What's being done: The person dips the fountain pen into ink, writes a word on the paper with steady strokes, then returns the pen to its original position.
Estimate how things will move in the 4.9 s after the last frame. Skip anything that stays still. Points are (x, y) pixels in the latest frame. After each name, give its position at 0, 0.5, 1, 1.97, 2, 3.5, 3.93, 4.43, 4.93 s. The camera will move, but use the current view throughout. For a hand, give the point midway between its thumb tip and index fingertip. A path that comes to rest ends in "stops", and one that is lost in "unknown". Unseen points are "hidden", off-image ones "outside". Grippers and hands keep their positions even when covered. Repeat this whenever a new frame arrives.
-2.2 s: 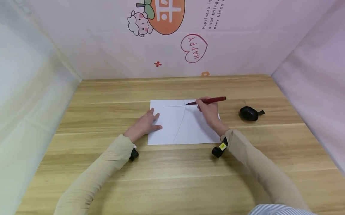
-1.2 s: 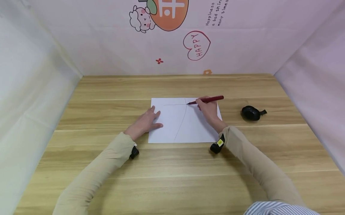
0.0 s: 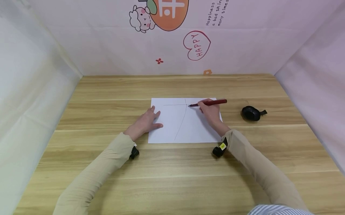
dark red fountain pen: (209, 103) (211, 104) (212, 106) (215, 108) (215, 108) (220, 113) (221, 113) (222, 115) (224, 116)
right hand: (202, 103) (204, 104) (205, 105) (208, 108) (208, 108) (212, 111) (213, 112) (215, 114) (216, 114)

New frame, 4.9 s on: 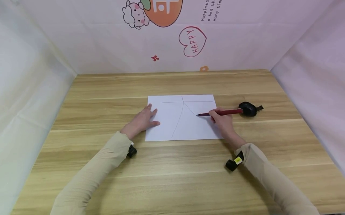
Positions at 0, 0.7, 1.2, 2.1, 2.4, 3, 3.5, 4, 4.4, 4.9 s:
dark red fountain pen: (221, 113) (224, 114) (227, 115) (231, 117) (233, 117) (235, 118) (237, 119) (239, 120) (241, 120) (244, 121)
right hand: (213, 111) (216, 113) (218, 114) (222, 116) (224, 117) (225, 118) (228, 119) (230, 121) (232, 121) (234, 123)

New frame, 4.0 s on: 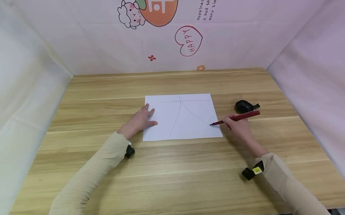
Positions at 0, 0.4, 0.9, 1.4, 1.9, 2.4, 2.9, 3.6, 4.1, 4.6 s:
dark red fountain pen: (236, 118) (238, 119) (240, 119) (242, 119) (244, 118) (245, 118) (255, 113) (252, 114) (254, 114) (252, 121)
right hand: (227, 120) (229, 120) (231, 121) (233, 122) (235, 122) (236, 121) (244, 109) (241, 110) (242, 110) (249, 112)

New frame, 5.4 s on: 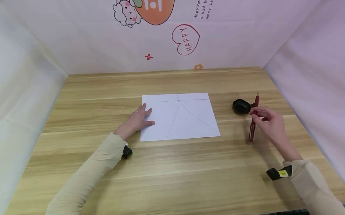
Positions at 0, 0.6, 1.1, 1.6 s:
right hand: (256, 112) (263, 112) (261, 112) (260, 113)

